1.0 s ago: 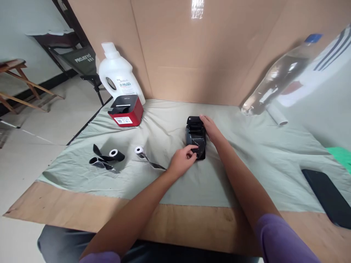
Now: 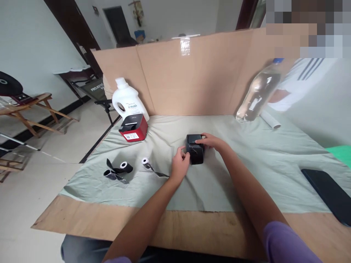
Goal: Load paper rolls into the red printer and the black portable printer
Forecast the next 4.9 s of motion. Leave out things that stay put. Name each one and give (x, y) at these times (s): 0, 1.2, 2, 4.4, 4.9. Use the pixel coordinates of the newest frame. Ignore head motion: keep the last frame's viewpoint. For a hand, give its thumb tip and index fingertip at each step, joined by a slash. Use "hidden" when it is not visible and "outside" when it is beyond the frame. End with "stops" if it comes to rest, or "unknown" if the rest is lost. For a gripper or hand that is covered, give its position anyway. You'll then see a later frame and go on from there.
black portable printer: (195, 148) (197, 148) (211, 134) (264, 132) (264, 132)
red printer with black lid: (134, 128) (134, 128) (134, 128) (166, 125) (197, 141)
left hand: (190, 154)/(188, 147) (191, 139)/(187, 137) (206, 130)/(201, 128) unknown
right hand: (196, 141)/(199, 138) (204, 143)/(202, 141) unknown

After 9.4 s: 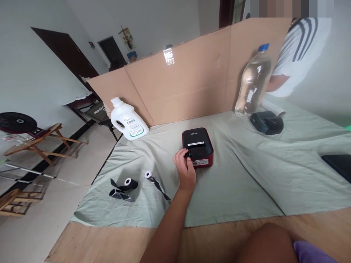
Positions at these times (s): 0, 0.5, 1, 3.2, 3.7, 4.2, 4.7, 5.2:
red printer with black lid: (197, 148) (197, 148) (194, 135) (196, 144) stops
black paper roll with white core: (131, 183) (131, 183) (131, 183) (124, 181) (142, 150) (186, 136) (192, 143) (196, 144)

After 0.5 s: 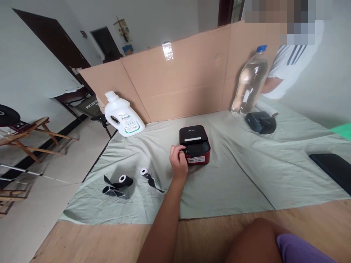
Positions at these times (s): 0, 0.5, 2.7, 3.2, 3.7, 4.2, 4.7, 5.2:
red printer with black lid: (195, 145) (191, 133) (194, 142) stops
black paper roll with white core: (125, 180) (125, 180) (119, 179) (138, 147) (183, 133) (189, 141) (193, 141) (193, 140)

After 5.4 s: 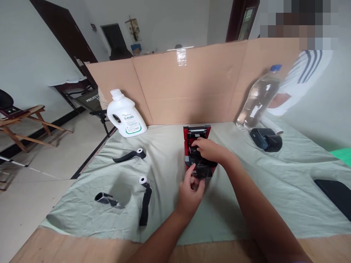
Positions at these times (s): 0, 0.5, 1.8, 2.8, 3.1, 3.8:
black paper roll with white core: (141, 153) (141, 153) (141, 153) (120, 180) (125, 180) (125, 184)
left hand: (202, 180)/(194, 165) (202, 180)/(201, 166) (179, 174)/(185, 168) (121, 174)/(119, 173) (128, 173)/(124, 179) (129, 178)/(121, 187)
right hand: (200, 149)/(191, 149) (200, 150)/(193, 149) (210, 152)/(209, 139) stops

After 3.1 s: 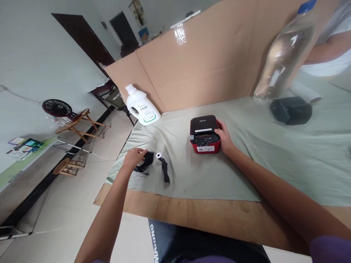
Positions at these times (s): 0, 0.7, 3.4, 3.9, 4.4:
red printer with black lid: (205, 134) (205, 134) (148, 128) stops
left hand: (148, 151)/(146, 155) (149, 154)/(144, 160) (141, 126)/(144, 128) (129, 115)/(135, 110) (250, 186)/(253, 168)
right hand: (214, 130)/(215, 120) (215, 130)/(215, 120) (169, 137)/(167, 128) (282, 116)/(302, 105) (273, 113)/(290, 98)

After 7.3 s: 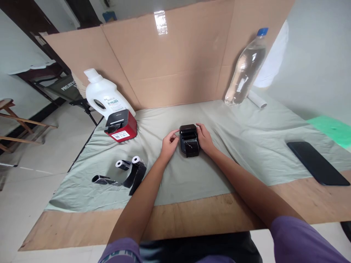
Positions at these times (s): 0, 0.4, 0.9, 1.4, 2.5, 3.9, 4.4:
black paper roll with white core: (122, 165) (122, 165) (122, 165) (122, 165) (122, 165) (116, 167) (178, 131)
black paper roll with white core: hidden (189, 136) (189, 136) (187, 132) (126, 137) (117, 183) (117, 183)
left hand: (179, 137)/(181, 131) (180, 134)/(180, 127) (181, 137)/(183, 131) (185, 131)/(188, 131) (125, 140)/(123, 146) (119, 167)/(123, 161) (178, 135)/(172, 129)
right hand: (197, 127)/(194, 125) (197, 129)/(193, 125) (195, 129)/(192, 124) (197, 129)/(193, 125) (198, 127)/(193, 125) (197, 127)/(193, 125) (187, 121)/(181, 123)

